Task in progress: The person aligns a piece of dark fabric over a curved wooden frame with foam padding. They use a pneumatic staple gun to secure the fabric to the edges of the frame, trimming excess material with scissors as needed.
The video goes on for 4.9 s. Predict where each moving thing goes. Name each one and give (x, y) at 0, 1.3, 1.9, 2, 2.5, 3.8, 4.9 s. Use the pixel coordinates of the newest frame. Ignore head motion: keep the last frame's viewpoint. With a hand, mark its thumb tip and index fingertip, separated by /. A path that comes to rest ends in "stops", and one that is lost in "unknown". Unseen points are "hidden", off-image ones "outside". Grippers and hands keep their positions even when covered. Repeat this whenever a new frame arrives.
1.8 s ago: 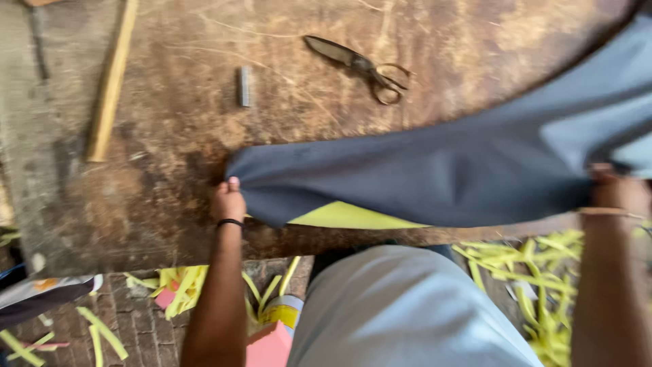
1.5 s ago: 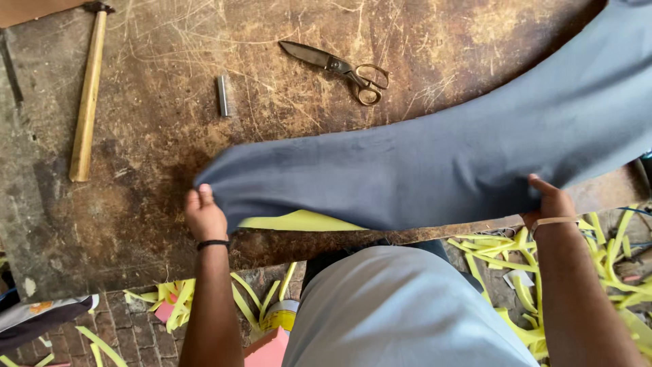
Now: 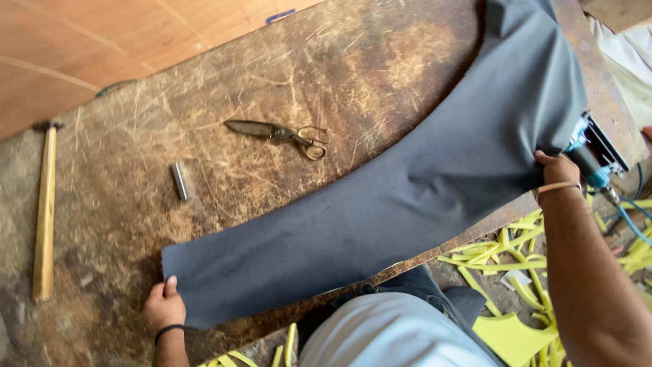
dark grey fabric piece with pale backing: (418, 189) (466, 146) (473, 145) (479, 141) (471, 148) (459, 161) (457, 130)
left hand: (173, 279)/(168, 286) (459, 35)/(443, 52) (445, 61)/(436, 67) (450, 59)/(439, 63) (448, 48)/(434, 56) (425, 129)/(409, 139) (516, 117)/(509, 83)
right hand: (533, 148)/(535, 144) (565, 70)/(555, 72) (539, 73)/(540, 74) (558, 64)/(560, 59) (543, 80)/(544, 71) (548, 130)/(562, 115) (521, 83)/(526, 64)

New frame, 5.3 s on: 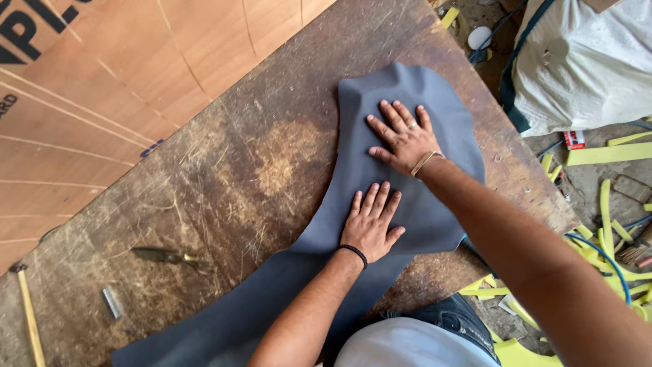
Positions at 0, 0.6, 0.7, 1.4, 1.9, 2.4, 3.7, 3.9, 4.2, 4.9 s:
dark grey fabric piece with pale backing: (331, 229) (343, 263) (344, 257) (335, 274) (325, 288) (315, 306) (281, 330) (270, 326) (265, 337) (315, 308)
left hand: (401, 229)/(395, 191) (300, 248)/(289, 229) (299, 250)/(289, 241) (291, 258)/(284, 255) (246, 305)/(251, 290) (232, 315)/(225, 296) (142, 349)/(139, 349) (142, 354)/(137, 355) outside outside/(226, 335)
right hand: (372, 153)/(370, 118) (409, 267)/(421, 258) (400, 275)/(412, 268) (385, 292)/(388, 300) (343, 332)/(350, 329) (343, 330)/(350, 334) (322, 347)/(325, 354) (323, 342)/(326, 349) (319, 345)/(324, 352) (334, 334)/(359, 328)

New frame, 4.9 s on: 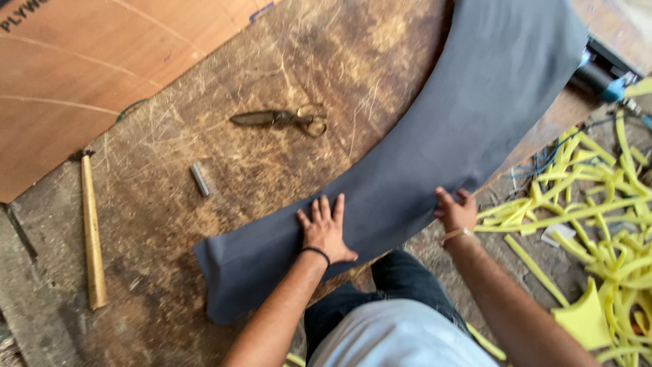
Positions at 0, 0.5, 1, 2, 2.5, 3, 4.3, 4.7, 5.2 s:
dark grey fabric piece with pale backing: (428, 153) (462, 130) (489, 118) (386, 47) (369, 151) (358, 136) (384, 121) (372, 140) (375, 135)
curved wooden frame with yellow foam padding: hidden hidden hidden hidden (324, 140) (370, 179) (390, 172) (391, 171) (387, 179)
left hand: (354, 259)/(337, 195) (368, 265)/(357, 196) (421, 261)/(387, 191) (328, 80)/(319, 73) (302, 186)/(310, 171) (350, 246)/(365, 249) (466, 104)/(421, 73) (470, 107)/(433, 65) (422, 83)/(405, 86)
right hand: (440, 192)/(457, 191) (471, 168)/(452, 188) (512, 107)/(481, 115) unknown

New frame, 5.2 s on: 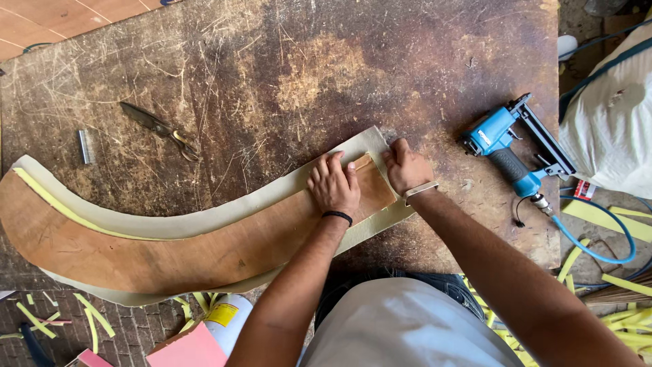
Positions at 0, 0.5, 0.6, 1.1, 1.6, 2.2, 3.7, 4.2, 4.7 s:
dark grey fabric piece with pale backing: (219, 215) (219, 221) (218, 218) (212, 214) (210, 218) (196, 227) (206, 235) stops
curved wooden frame with yellow foam padding: (219, 255) (219, 259) (218, 256) (212, 253) (209, 258) (200, 265) (211, 272) stops
blue pneumatic staple gun: (515, 149) (515, 149) (515, 149) (515, 149) (515, 149) (456, 175) (450, 177) (480, 200) (509, 218)
left hand: (351, 161)/(338, 151) (353, 169)/(332, 145) (352, 172)/(333, 147) (358, 159)/(341, 157) (354, 158)/(343, 165) (356, 162)/(345, 169) (415, 198)/(398, 161) (442, 246)/(437, 196) (443, 274)/(456, 231)
right hand: (381, 150)/(391, 147) (383, 154)/(392, 161) (375, 165)/(385, 170) (358, 189)/(358, 172) (407, 183)/(411, 169) (449, 190)/(464, 172) (449, 184)/(432, 171) (493, 195)/(479, 182) (521, 211)/(508, 210)

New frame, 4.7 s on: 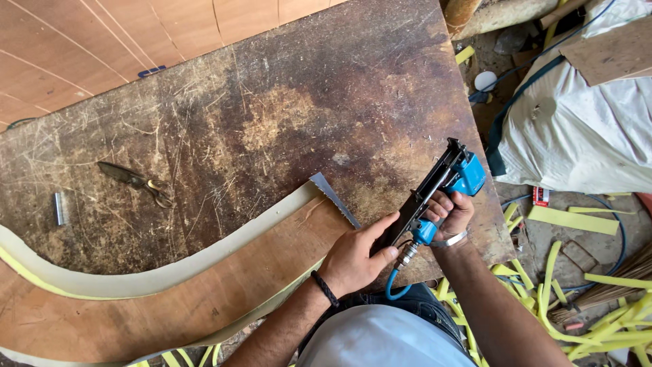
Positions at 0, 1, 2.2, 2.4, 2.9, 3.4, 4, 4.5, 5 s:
dark grey fabric piece with pale backing: (168, 276) (168, 276) (168, 276) (168, 276) (168, 276) (168, 276) (190, 277) (180, 280) (164, 282)
curved wooden frame with yellow foam padding: (173, 318) (173, 318) (173, 318) (173, 318) (173, 318) (173, 318) (200, 317) (187, 316) (166, 317)
blue pneumatic staple gun: (438, 194) (474, 199) (466, 203) (452, 199) (423, 176) (397, 150) (413, 142) stops
left hand: (393, 249)/(395, 210) (425, 233)/(426, 212) (460, 186)/(460, 176) (443, 183)/(440, 156) (385, 178)/(398, 181) (354, 173)/(361, 175) (314, 195)/(287, 186) (314, 207)/(295, 192) (322, 198)/(304, 200)
right hand: (455, 194)/(446, 196) (489, 204)/(479, 210) (483, 204)/(465, 191) (471, 200)/(454, 188) (438, 177)/(422, 170) (396, 160)/(400, 157) (351, 195)/(361, 193) (337, 210)/(341, 208) (330, 228)/(329, 226)

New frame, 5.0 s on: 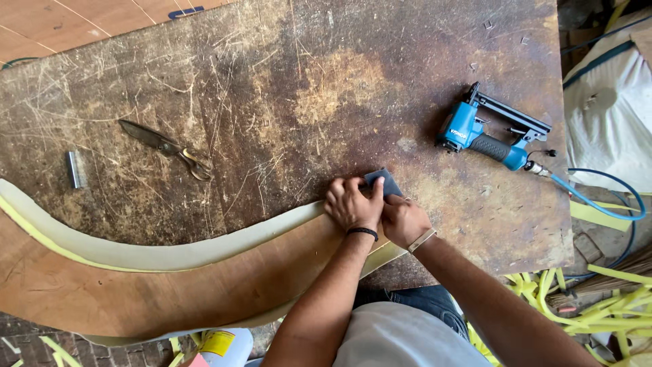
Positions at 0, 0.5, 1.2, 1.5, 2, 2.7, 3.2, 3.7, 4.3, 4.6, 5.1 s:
dark grey fabric piece with pale backing: (199, 252) (194, 251) (182, 253) (165, 259) (160, 262) (225, 259) (213, 256) (178, 265) (173, 268) (172, 265) (155, 265)
curved wooden frame with yellow foam padding: (204, 293) (196, 295) (184, 296) (167, 300) (159, 304) (236, 307) (220, 305) (176, 307) (169, 312) (168, 307) (153, 303)
blue pneumatic staple gun: (493, 133) (493, 133) (422, 206) (410, 199) (479, 147) (488, 174) (488, 174) (488, 174) (487, 167) (479, 160) (422, 238)
left hand: (381, 181)/(357, 180) (374, 175)/(362, 182) (376, 178)/(366, 184) (378, 178)/(367, 184) (379, 177)/(367, 183) (379, 197)/(355, 179) (379, 205)/(363, 182) (395, 244)/(404, 217) (380, 249)/(397, 225) stops
right hand: (384, 215)/(382, 212) (442, 166)/(462, 140) (409, 211)/(414, 213) (394, 200)/(400, 206) (462, 184)/(490, 148) (429, 214)/(426, 206) (409, 239)/(410, 240) (403, 242)/(404, 240) (463, 205)/(493, 180) (461, 195)/(491, 166) (405, 249)/(407, 251)

